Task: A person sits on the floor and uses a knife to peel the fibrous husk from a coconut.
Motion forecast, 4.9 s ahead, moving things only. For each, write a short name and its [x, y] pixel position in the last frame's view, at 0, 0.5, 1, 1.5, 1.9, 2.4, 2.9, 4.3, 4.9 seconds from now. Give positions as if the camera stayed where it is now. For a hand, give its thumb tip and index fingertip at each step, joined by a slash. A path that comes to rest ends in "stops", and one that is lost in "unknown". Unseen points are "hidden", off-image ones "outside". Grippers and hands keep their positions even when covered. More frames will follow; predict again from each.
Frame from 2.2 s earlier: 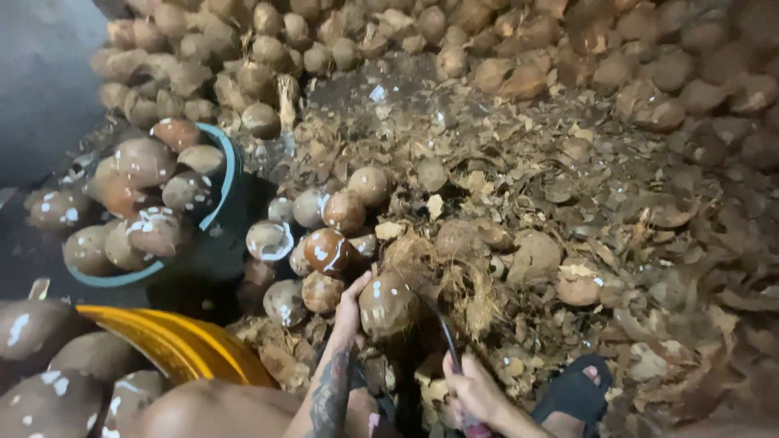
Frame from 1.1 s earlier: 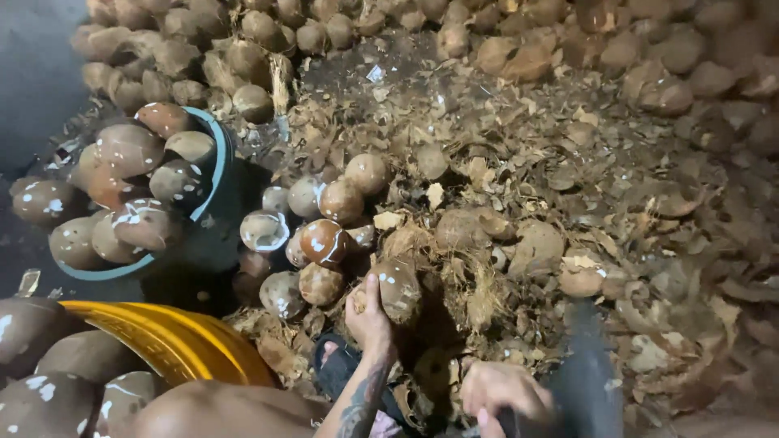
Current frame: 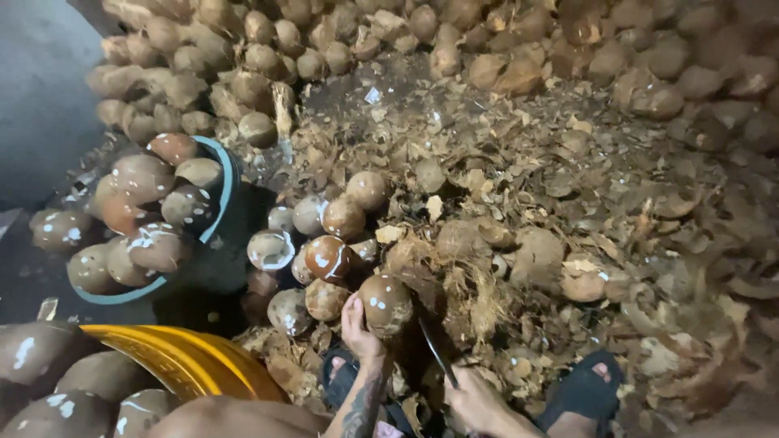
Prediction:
brown coconut with white nicks: [386, 305] [380, 292] [392, 298] [394, 307] [397, 307] [390, 307] [378, 307] [369, 313] [370, 305]
curved machete knife: [443, 363] [605, 391] [443, 339] [457, 316] [444, 354] [535, 415] [488, 357] [445, 353] [426, 357]
left hand: [355, 299]/[357, 291] [350, 277]/[361, 277] [361, 282]/[371, 274] [369, 284]/[371, 280] [378, 277]/[388, 276] [373, 277]/[384, 281] [359, 275]/[383, 280] [345, 284]/[362, 287] [347, 285]/[358, 286]
right hand: [445, 380]/[450, 389] [487, 398]/outside [450, 368]/[454, 370] [436, 342]/[443, 335] [468, 387]/[471, 393] [459, 399]/[460, 403] [457, 386]/[465, 411] [446, 370]/[447, 379] [423, 388]/[424, 382]

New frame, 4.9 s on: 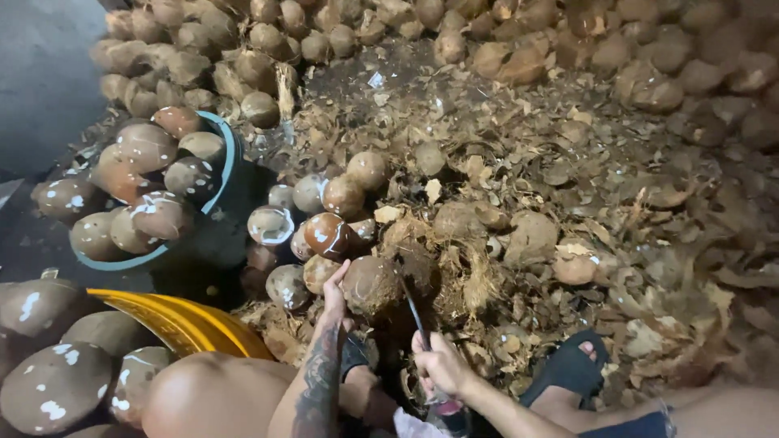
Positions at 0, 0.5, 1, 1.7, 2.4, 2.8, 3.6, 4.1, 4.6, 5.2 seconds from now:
brown coconut with white nicks: [370, 286] [371, 289] [384, 278] [395, 279] [397, 282] [392, 270] [393, 277] [386, 280] [397, 275] [392, 280]
curved machete knife: [422, 333] [426, 329] [454, 331] [446, 324] [449, 315] [539, 369] [440, 319] [443, 309] [494, 375] [580, 379]
left hand: [348, 265]/[358, 267] [346, 272]/[354, 268] [366, 255]/[369, 257] [365, 250]/[379, 264] [387, 250]/[384, 265] [366, 250]/[375, 261] [381, 251]/[381, 262] [376, 260]/[377, 258] [379, 251]/[380, 254] [371, 263]/[372, 256]
right hand: [419, 362]/[420, 356] [433, 357]/[437, 365] [441, 355]/[446, 356] [451, 355]/[445, 348] [448, 347]/[454, 350] [458, 372]/[462, 366] [441, 346]/[443, 352] [433, 339]/[437, 333] [477, 358]/[474, 353] [461, 364]/[463, 376]

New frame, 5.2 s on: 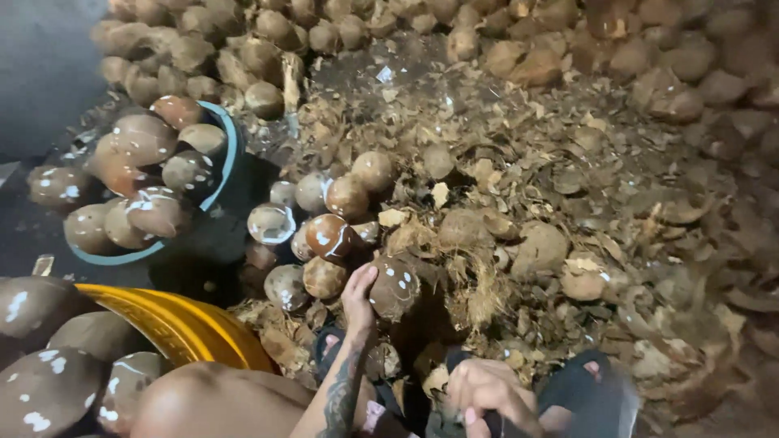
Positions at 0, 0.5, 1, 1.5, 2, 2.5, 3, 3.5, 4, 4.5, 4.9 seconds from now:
brown coconut with white nicks: [393, 288] [394, 291] [372, 291] [386, 282] [389, 286] [381, 285] [376, 289] [382, 284] [381, 288] [389, 283] [385, 273]
curved machete knife: [590, 414] [436, 340] [499, 332] [457, 326] [426, 329] [490, 329] [428, 332] [441, 330] [532, 402] [457, 331] [498, 334]
left hand: [372, 270]/[374, 263] [381, 272]/[380, 265] [356, 263]/[362, 271] [373, 259]/[375, 262] [374, 260]/[377, 262] [366, 259]/[365, 260] [364, 265]/[363, 260] [364, 265]/[368, 259] [359, 266]/[370, 257] [366, 257]/[379, 260] [378, 256]/[364, 259]
right hand: [464, 389]/[465, 398] [431, 374]/[433, 371] [460, 362]/[470, 359] [447, 350]/[440, 349] [448, 377]/[448, 374] [461, 361]/[456, 380] [417, 354]/[422, 360] [449, 358]/[450, 362] [424, 329]/[429, 336] [449, 354]/[450, 354] [475, 370]/[479, 363]

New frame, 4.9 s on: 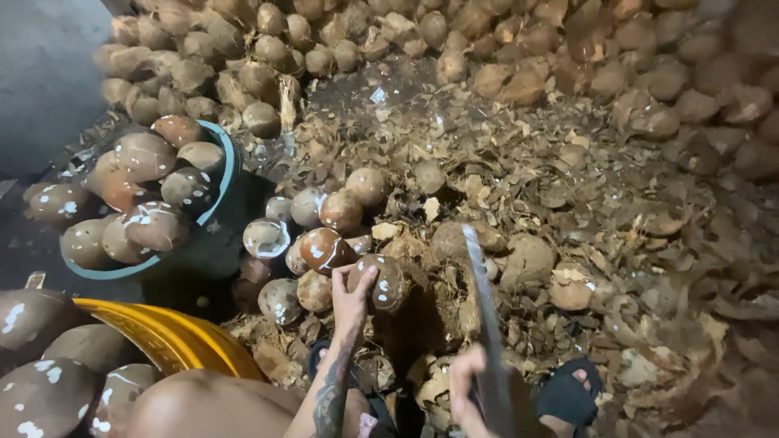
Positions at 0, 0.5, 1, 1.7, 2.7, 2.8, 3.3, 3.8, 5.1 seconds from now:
curved machete knife: [491, 341] [427, 334] [442, 333] [427, 349] [417, 325] [421, 328] [417, 328] [485, 336] [413, 337]
left hand: [372, 266]/[359, 270] [379, 275]/[369, 260] [373, 271]/[369, 259] [371, 275]/[367, 265] [349, 281]/[351, 274] [350, 274]/[350, 272] [351, 274]/[352, 270] [367, 281]/[351, 273] [365, 280]/[361, 267]
right hand: [469, 376]/[473, 370] [421, 355]/[426, 364] [445, 347]/[447, 358] [434, 368]/[435, 374] [405, 360]/[412, 360] [412, 363]/[415, 366] [412, 355]/[416, 362] [430, 388]/[444, 378] [421, 364]/[421, 366]

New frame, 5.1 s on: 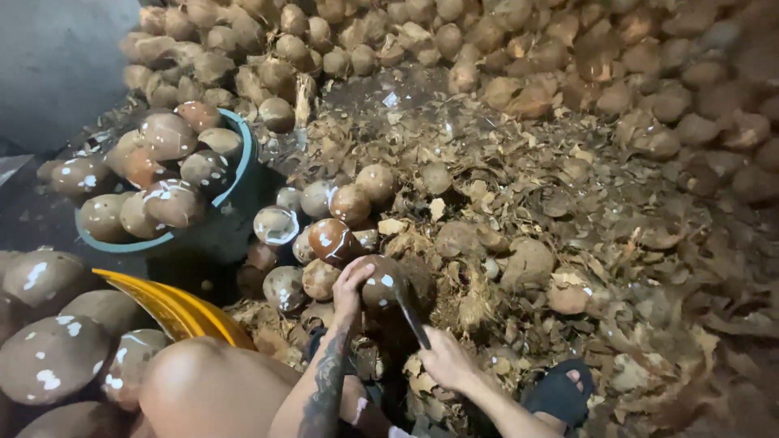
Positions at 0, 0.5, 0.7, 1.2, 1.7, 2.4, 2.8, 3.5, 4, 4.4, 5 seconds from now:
brown coconut with white nicks: [380, 282] [376, 279] [371, 284] [377, 287] [375, 285] [376, 292] [374, 288] [373, 290] [392, 284] [414, 310] [435, 335]
curved machete knife: [416, 326] [452, 319] [453, 312] [506, 372] [433, 319] [442, 321] [415, 326] [443, 316] [428, 321] [449, 348] [510, 297]
left hand: [373, 270]/[369, 258] [367, 276]/[356, 259] [364, 272]/[360, 262] [380, 295]/[370, 259] [363, 268]/[367, 262] [365, 276]/[361, 267] [375, 280]/[363, 264] [356, 270]/[362, 270] [372, 268]/[382, 266] [397, 281]/[419, 287] [419, 325]/[434, 297]
right hand: [423, 352]/[423, 354] [441, 343]/[442, 341] [443, 343]/[445, 340] [447, 374]/[449, 371] [430, 366]/[430, 362] [424, 339]/[430, 337] [421, 358]/[418, 356] [427, 336]/[426, 332] [427, 346]/[419, 338] [455, 386]/[467, 366] [506, 311]/[508, 337]

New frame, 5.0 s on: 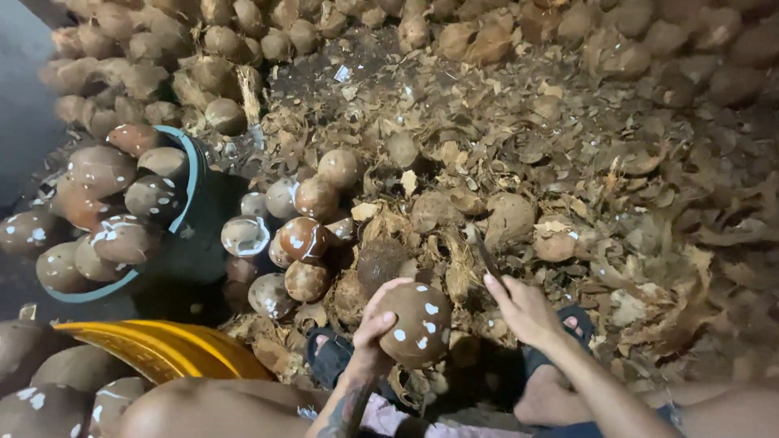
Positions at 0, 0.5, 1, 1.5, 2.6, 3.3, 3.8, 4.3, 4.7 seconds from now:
brown coconut with white nicks: [414, 324] [430, 314] [437, 310] [431, 306] [428, 311] [436, 320] [422, 301] [437, 312] [421, 303]
curved machete knife: [489, 265] [474, 304] [482, 300] [451, 337] [448, 338] [475, 297] [448, 313] [491, 280] [444, 316]
left hand: [394, 317]/[409, 283] [432, 324]/[419, 279] [431, 331]/[423, 269] [448, 332]/[431, 282] [454, 339]/[423, 283] [452, 344]/[434, 290] [435, 319]/[417, 276] [447, 339]/[433, 278] [435, 323]/[419, 273]
right hand: [487, 281]/[494, 306] [485, 304]/[481, 357] [489, 299]/[466, 333] [451, 363]/[445, 297] [448, 360]/[440, 296] [468, 313]/[471, 267] [448, 332]/[449, 277] [488, 289]/[496, 265] [442, 336]/[445, 279]

